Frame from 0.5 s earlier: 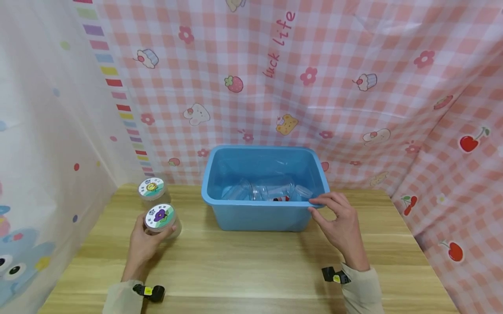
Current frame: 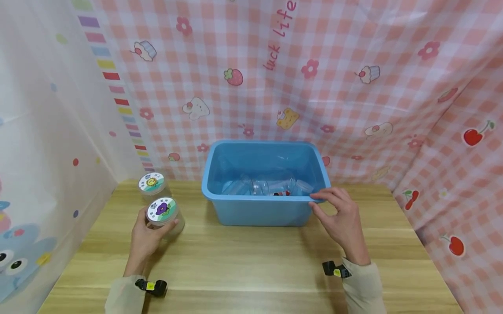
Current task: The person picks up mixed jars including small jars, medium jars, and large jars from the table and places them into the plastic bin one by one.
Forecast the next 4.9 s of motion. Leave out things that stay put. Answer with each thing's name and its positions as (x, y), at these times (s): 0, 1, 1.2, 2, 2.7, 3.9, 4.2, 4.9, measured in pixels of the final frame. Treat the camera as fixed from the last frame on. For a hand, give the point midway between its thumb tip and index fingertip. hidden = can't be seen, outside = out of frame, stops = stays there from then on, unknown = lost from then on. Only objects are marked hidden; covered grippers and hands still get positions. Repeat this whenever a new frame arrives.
clear jar with purple flower lid: (165, 215) (174, 202) (174, 199) (170, 183) (178, 170) (220, 164) (224, 167) hidden
left hand: (168, 209) (177, 197) (177, 194) (176, 179) (185, 168) (224, 166) (227, 169) (220, 163)

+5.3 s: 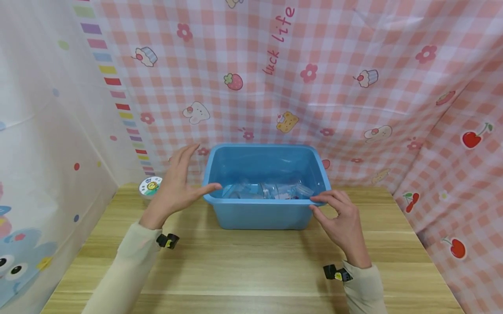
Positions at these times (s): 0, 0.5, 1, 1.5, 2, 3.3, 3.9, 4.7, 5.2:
clear jar with yellow sunflower lid: (152, 189) (152, 189) (152, 189) (152, 189) (152, 189) (155, 192) (155, 192) (160, 189) (162, 186)
left hand: (212, 165) (196, 164) (185, 165) (173, 167) (162, 171) (156, 190) (156, 190) (159, 187) (163, 184)

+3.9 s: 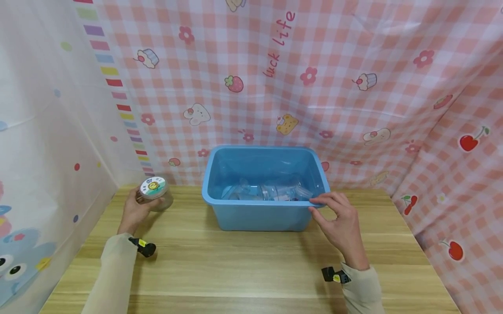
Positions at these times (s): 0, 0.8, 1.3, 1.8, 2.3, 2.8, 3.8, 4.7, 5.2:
clear jar with yellow sunflower lid: (156, 192) (160, 189) (163, 186) (168, 178) (172, 173) (175, 167) (188, 157) (210, 149) (220, 153)
left hand: (156, 191) (159, 187) (163, 184) (169, 178) (173, 171) (175, 165) (188, 155) (210, 152) (219, 155)

